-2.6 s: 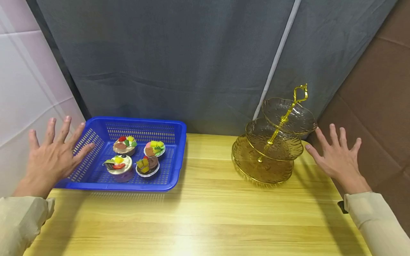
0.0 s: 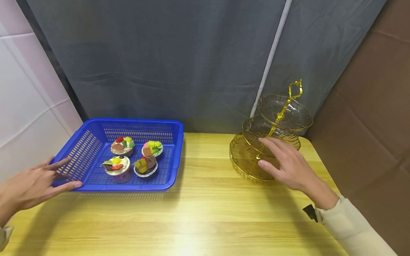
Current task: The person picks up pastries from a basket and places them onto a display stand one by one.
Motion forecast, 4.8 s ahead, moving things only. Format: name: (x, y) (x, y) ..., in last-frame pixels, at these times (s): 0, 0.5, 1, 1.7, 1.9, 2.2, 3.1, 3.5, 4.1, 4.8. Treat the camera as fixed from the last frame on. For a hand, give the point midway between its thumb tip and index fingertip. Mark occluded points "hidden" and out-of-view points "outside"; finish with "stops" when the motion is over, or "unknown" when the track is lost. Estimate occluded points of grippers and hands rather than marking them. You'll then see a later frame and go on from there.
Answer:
cupcake with biscuit and yellow-green fruit: (152, 149) (152, 148) (150, 149) (144, 148) (142, 147) (138, 146) (129, 142) stops
left hand: (68, 179) (67, 180) (64, 187) (61, 189) (60, 189) (59, 189) (56, 185) stops
right hand: (249, 150) (225, 151) (190, 150) (152, 151) (147, 153) (140, 157) (135, 168) (133, 170) stops

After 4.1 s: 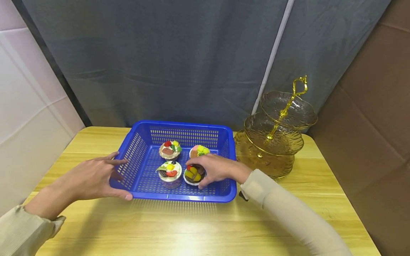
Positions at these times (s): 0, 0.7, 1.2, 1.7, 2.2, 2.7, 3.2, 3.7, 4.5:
chocolate cupcake with yellow fruit: (195, 174) (194, 174) (195, 170) (214, 158) (238, 152) (267, 135) (304, 113) (314, 106) (307, 105)
right hand: (184, 175) (183, 175) (183, 170) (201, 159) (225, 152) (255, 135) (289, 115) (301, 106) (295, 105)

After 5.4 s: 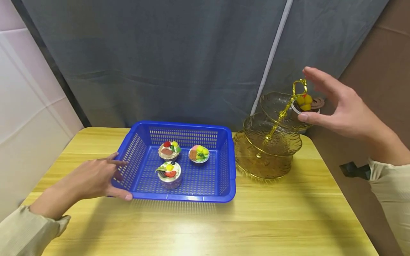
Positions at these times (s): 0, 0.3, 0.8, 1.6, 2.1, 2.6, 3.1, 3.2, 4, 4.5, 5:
right hand: (293, 96) (268, 104) (229, 122) (201, 141) (195, 149) (191, 151) (189, 154) (189, 154) (189, 154) (188, 153) (191, 150)

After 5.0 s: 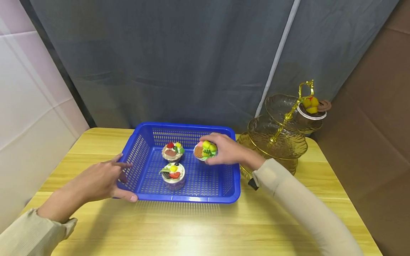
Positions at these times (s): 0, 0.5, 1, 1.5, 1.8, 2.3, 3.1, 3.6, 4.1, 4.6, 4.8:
cupcake with biscuit and yellow-green fruit: (206, 150) (215, 144) (227, 144) (247, 137) (262, 124) (283, 105) stops
right hand: (194, 150) (202, 144) (214, 144) (235, 136) (250, 124) (272, 104) (271, 104) (271, 107) (273, 108) (265, 99) (256, 98)

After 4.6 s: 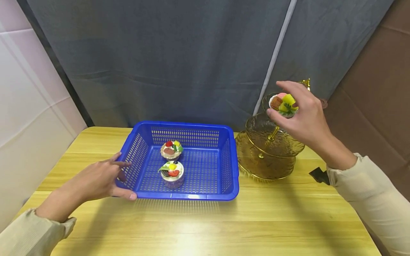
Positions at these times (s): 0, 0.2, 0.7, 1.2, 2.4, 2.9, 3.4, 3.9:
right hand: (263, 98) (254, 96) (223, 110) (195, 133) (167, 161) (162, 167) (163, 172) (164, 173)

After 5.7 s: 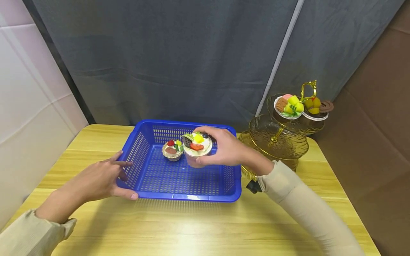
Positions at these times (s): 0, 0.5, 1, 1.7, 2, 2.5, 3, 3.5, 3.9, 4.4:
white cream cupcake in purple cup: (197, 146) (224, 145) (250, 139) (270, 141) (277, 141) (287, 141) (294, 141) stops
right hand: (186, 147) (213, 146) (240, 138) (261, 138) (267, 139) (276, 142) (283, 140) (286, 140) (294, 143) (284, 151)

